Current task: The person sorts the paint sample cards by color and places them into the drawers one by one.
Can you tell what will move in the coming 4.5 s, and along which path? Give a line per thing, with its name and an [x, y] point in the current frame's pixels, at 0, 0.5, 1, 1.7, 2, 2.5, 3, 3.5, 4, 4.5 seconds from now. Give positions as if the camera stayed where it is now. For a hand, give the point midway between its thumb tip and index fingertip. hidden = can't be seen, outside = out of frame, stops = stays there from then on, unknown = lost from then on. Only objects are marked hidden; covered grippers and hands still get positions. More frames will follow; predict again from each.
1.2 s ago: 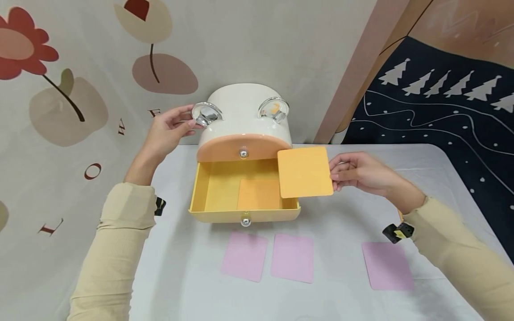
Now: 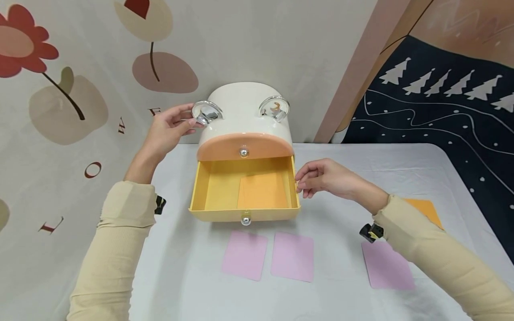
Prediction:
orange paint sample card: [423, 214] [423, 214] [423, 214] [423, 214] [423, 217] [417, 217] [399, 220] [376, 205] [360, 178] [323, 167]
right hand: [292, 183] [326, 168] [374, 173] [424, 199] [428, 205] [425, 212] [403, 212] [388, 195] [372, 169] [336, 153]

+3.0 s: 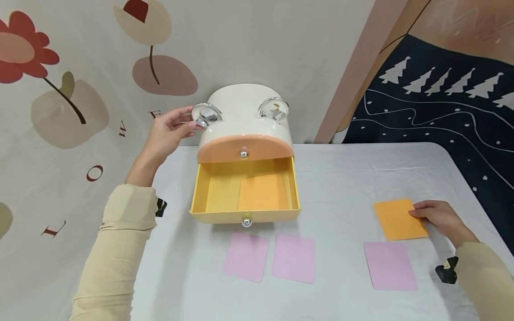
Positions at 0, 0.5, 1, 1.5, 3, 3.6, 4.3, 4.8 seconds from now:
orange paint sample card: [400, 220] [377, 205] [359, 179] [322, 168] [263, 188] stops
yellow drawer with silver knob: [246, 193] [246, 193] [246, 193] [246, 193] [246, 193] [246, 193] [245, 189] [247, 174]
right hand: [405, 212] [389, 195] [373, 169] [336, 153] [283, 174] [253, 221] [248, 227] [249, 193]

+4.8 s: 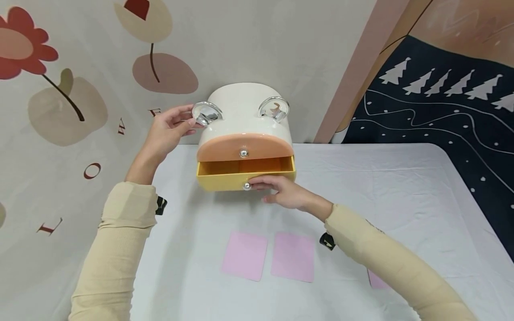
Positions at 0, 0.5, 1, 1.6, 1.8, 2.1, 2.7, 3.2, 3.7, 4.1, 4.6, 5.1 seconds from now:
green drawer with silver knob: hidden [248, 182] [248, 182] [248, 182] [248, 182] [248, 184] [247, 196] [246, 202] stops
right hand: [249, 193] [254, 180] [254, 202] [245, 190] [244, 190] [244, 194] [244, 224] [245, 238] [257, 238] [304, 222] [365, 224] [393, 248]

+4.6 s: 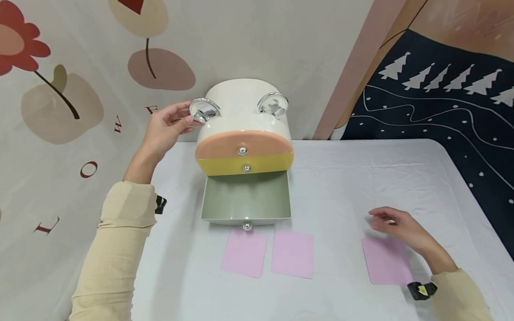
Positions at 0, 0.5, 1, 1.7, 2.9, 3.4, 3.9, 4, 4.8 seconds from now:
pink paint sample card: [387, 260] [387, 260] [389, 262] [385, 250] [267, 194] [249, 203] stops
right hand: [365, 220] [392, 244] [391, 246] [392, 228] [279, 175] [280, 177] [303, 209] [303, 218] [303, 244]

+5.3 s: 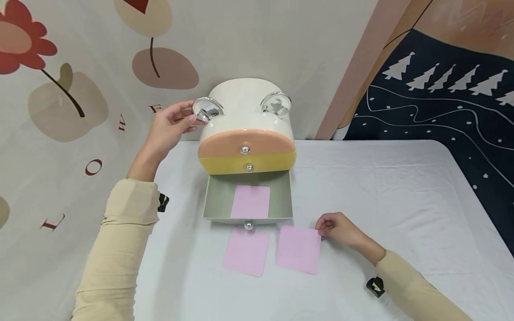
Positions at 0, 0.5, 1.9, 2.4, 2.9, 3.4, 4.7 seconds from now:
pink paint sample card: [299, 249] [313, 233] [250, 202] stops
pink paint sample card: [247, 252] [247, 252] [247, 252] [247, 252] [247, 252] [246, 252] [243, 263]
right hand: [313, 233] [320, 207] [276, 175] [267, 207] [259, 248] [257, 246] [255, 234]

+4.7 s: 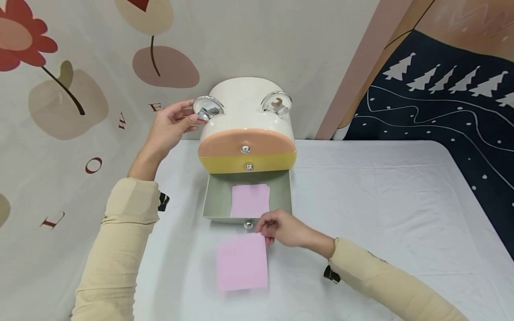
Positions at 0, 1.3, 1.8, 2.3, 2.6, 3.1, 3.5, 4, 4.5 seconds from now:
green drawer with silver knob: [248, 198] [248, 198] [248, 198] [248, 198] [248, 198] [250, 193] [249, 185] [249, 179] [249, 178]
pink paint sample card: [243, 262] [252, 197] [251, 198] [251, 198] [251, 198] [251, 198] [251, 198] hidden hidden
right hand: [254, 233] [261, 178] [260, 185] [249, 239] [246, 243] [249, 225] [249, 205] [248, 186] unknown

